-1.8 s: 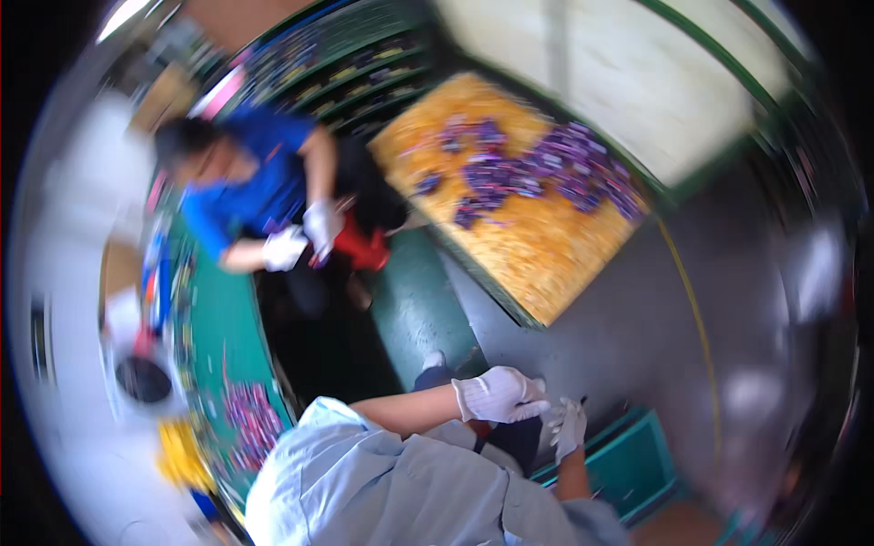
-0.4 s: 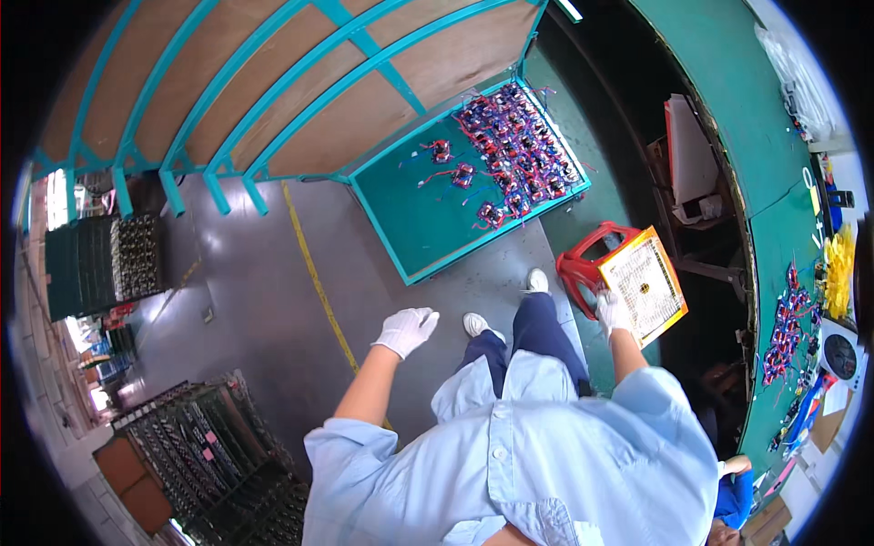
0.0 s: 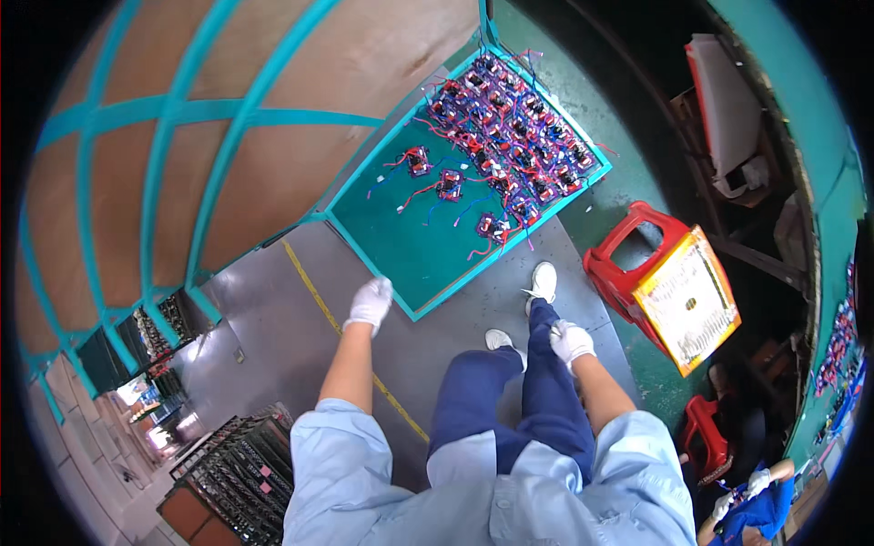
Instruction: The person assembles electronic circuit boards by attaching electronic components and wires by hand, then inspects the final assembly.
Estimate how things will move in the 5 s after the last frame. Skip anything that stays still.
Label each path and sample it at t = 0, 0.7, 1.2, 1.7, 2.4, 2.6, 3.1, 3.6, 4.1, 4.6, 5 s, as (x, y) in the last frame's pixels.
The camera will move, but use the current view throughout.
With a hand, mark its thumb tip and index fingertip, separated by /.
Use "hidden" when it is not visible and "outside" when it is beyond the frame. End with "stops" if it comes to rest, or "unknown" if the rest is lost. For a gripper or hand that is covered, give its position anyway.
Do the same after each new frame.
purple circuit board with wires: (418, 161) (412, 157) (410, 130) stops
purple circuit board with wires: (449, 184) (449, 184) (449, 184) (449, 184) (449, 184) (441, 187) (430, 152) (430, 154) (431, 150) (442, 144) (442, 144)
left hand: (379, 283)/(377, 283) (413, 172)/(397, 165) (418, 135)/(409, 148) (419, 128)/(408, 140) (417, 169)/(408, 160) (444, 206)/(423, 190) (428, 156)/(426, 174) (424, 160)/(421, 171) (420, 156)/(422, 164) (425, 216)/(425, 216) (496, 236)/(485, 214)
right hand: (547, 331)/(551, 329) (467, 296)/(463, 296) (441, 277)/(437, 277) (436, 267)/(431, 270) (438, 265)/(433, 267) (439, 267)/(434, 268) (443, 270)/(438, 271) (446, 264)/(440, 267) (448, 264)/(443, 268) (457, 268)/(450, 270) (473, 270)/(468, 269)

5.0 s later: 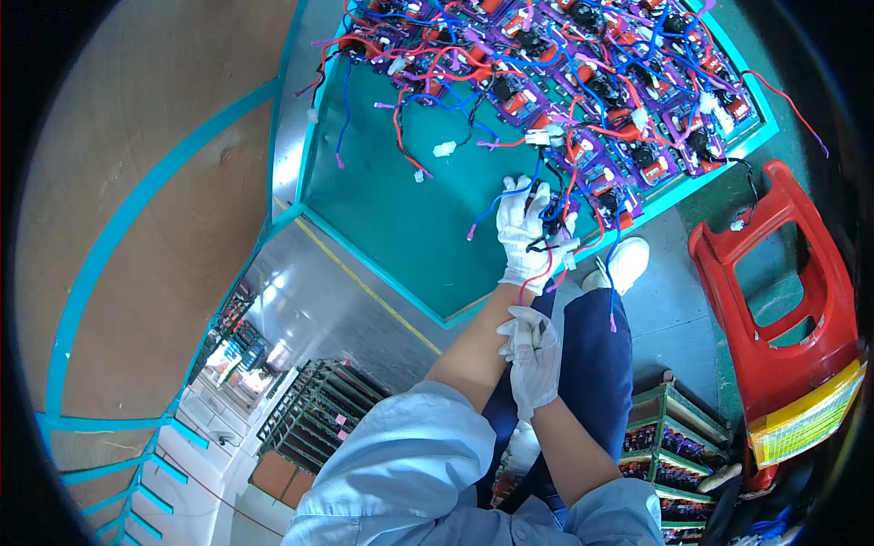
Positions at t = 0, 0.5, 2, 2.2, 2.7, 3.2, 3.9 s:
purple circuit board with wires: (546, 216) (454, 154) hidden hidden hidden hidden hidden
left hand: (566, 223)/(542, 190) (462, 156)/(455, 149) (472, 346)/(472, 315) (488, 396)/(491, 364) (550, 478)/(545, 432) (678, 516)/(688, 473) unknown
right hand: (519, 324)/(512, 312) (514, 317)/(506, 305) (528, 399)/(528, 380) (578, 457)/(582, 442) (651, 521)/(648, 504) (701, 541)/(716, 527) unknown

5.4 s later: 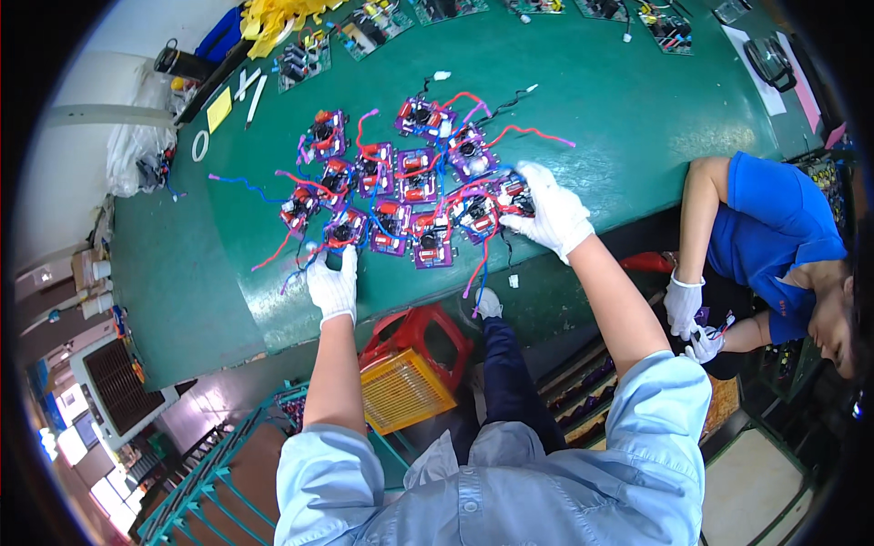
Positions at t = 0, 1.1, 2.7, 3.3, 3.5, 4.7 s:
bunch of purple wired circuit boards: (407, 202) (401, 202) (202, 442) (337, 504) (376, 492) (387, 467)
left hand: (352, 249)/(321, 252) (402, 188)/(372, 148) (169, 404)/(166, 396) (332, 502)/(322, 498) (372, 498)/(366, 494) (376, 457)/(371, 453)
right hand: (507, 219)/(521, 163) (431, 175)/(433, 161) (163, 426)/(154, 406) (329, 502)/(327, 499) (370, 497)/(368, 493) (395, 446)/(386, 436)

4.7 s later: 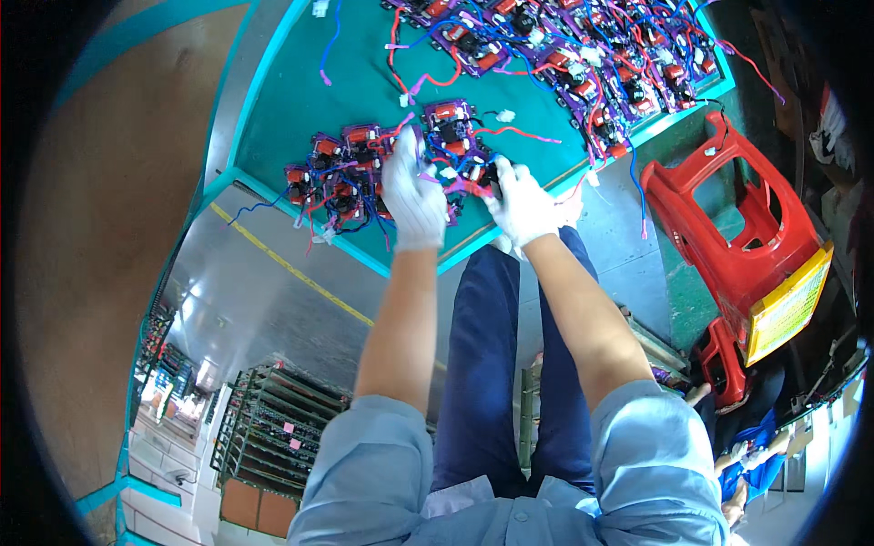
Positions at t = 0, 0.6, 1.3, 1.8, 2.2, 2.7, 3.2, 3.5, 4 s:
purple circuit board with wires: (451, 130) (459, 126) (495, 94) (460, 53) stops
purple circuit board with wires: (485, 175) (517, 161) (548, 157) (541, 148) (551, 147) (544, 143) stops
purple circuit board with wires: hidden (424, 212) (424, 212) (424, 212) (424, 212) (424, 212) (464, 194) (476, 197) (465, 195)
purple circuit board with wires: hidden hidden hidden hidden (392, 153) (389, 154) (381, 149) (366, 117) (327, 47)
left hand: (414, 165)/(411, 143) (447, 131)/(435, 104) (483, 86)/(466, 78) (418, 90)/(411, 85) (382, 219)/(372, 192) (388, 169)/(371, 138) (393, 171)/(386, 127) (378, 139)/(346, 99) (350, 60)/(322, 21)
right hand: (485, 195)/(498, 159) (513, 187)/(531, 163) (542, 183)/(552, 175) (545, 169)/(555, 170) (546, 164)/(563, 153) (462, 256)/(483, 223) (475, 216)/(484, 186) (490, 213)/(491, 193) (478, 214)/(476, 191)

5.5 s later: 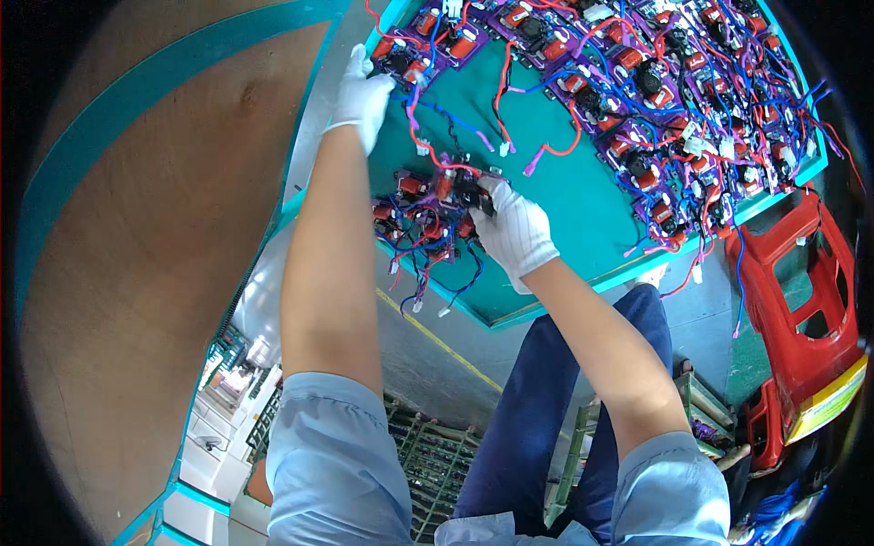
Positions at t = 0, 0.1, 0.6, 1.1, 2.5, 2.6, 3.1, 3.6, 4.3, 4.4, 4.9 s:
purple circuit board with wires: (467, 191) (469, 173) (491, 98) (492, 82) (504, 83) stops
purple circuit board with wires: (412, 187) (412, 187) (412, 187) (412, 187) (453, 129) (462, 119) stops
purple circuit board with wires: hidden hidden (485, 227) (485, 227) (534, 194) (545, 193) (565, 162) (555, 136) stops
purple circuit board with wires: (386, 218) (386, 218) (386, 218) (386, 218) (386, 218) (386, 218) (386, 218) (386, 218) (428, 229) (423, 223) (364, 114)
purple circuit board with wires: (438, 240) (438, 240) (438, 240) (438, 240) (438, 240) (438, 240) (438, 240) (438, 240) (461, 234) (456, 239) (454, 230)
left hand: (391, 75)/(363, 49) (377, 75)/(358, 53) (441, 81)/(410, 60) (371, 158)/(360, 138) (456, 109)/(436, 125) (456, 100)/(434, 119) (428, 99)/(432, 127) (464, 107)/(440, 108) (440, 241)/(433, 252) (433, 233)/(419, 242) (374, 114)/(366, 153)
right hand: (475, 212)/(483, 186) (479, 193)/(488, 168) (502, 121)/(512, 113) (502, 100)/(518, 86) (553, 220)/(564, 189) (556, 219)/(571, 194) (563, 195)/(583, 165) (559, 167)/(576, 145) (475, 268)/(472, 241) (500, 251)/(498, 233) (472, 261)/(461, 227)

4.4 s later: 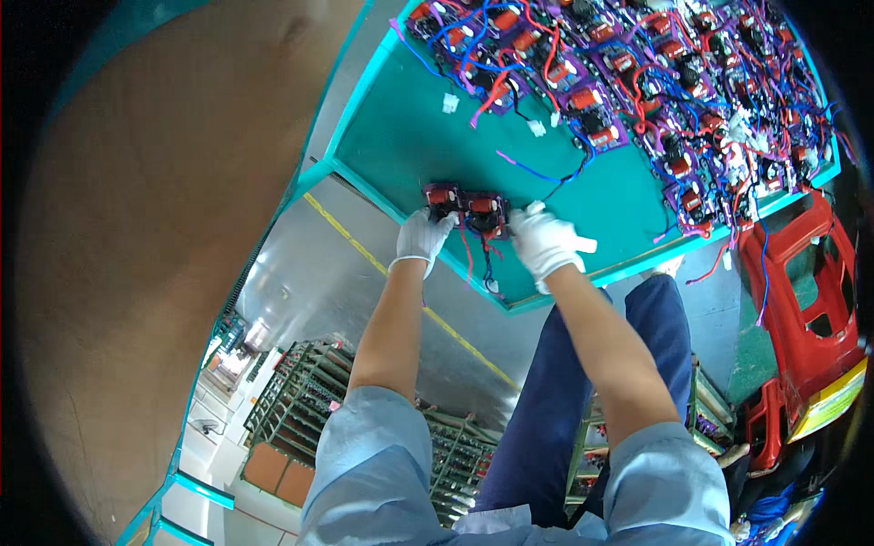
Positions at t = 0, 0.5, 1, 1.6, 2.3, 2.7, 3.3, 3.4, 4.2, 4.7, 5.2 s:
purple circuit board with wires: (442, 201) (391, 82) (408, 74) (399, 96) (409, 118) (398, 116) (413, 75) (404, 70) (409, 74) (408, 71) (415, 69)
purple circuit board with wires: (486, 214) (483, 205) (488, 208) (501, 209) (499, 209) (498, 209) (506, 208) (499, 208) (500, 205) (491, 190) (517, 157)
left hand: (453, 210)/(436, 220) (400, 82)/(388, 123) (410, 68)/(403, 113) (377, 95)/(391, 128) (439, 105)/(378, 117) (410, 108)/(397, 105) (417, 66)/(407, 69) (411, 63)/(402, 68) (426, 73)/(406, 65) (427, 71)/(404, 58) (478, 148)/(487, 118)
right hand: (522, 232)/(520, 214) (492, 241)/(482, 205) (509, 231)/(484, 210) (523, 229)/(502, 211) (525, 228)/(504, 210) (528, 230)/(503, 208) (519, 234)/(498, 211) (519, 236)/(496, 211) (517, 227)/(502, 210) (531, 210)/(506, 177) (544, 192)/(544, 156)

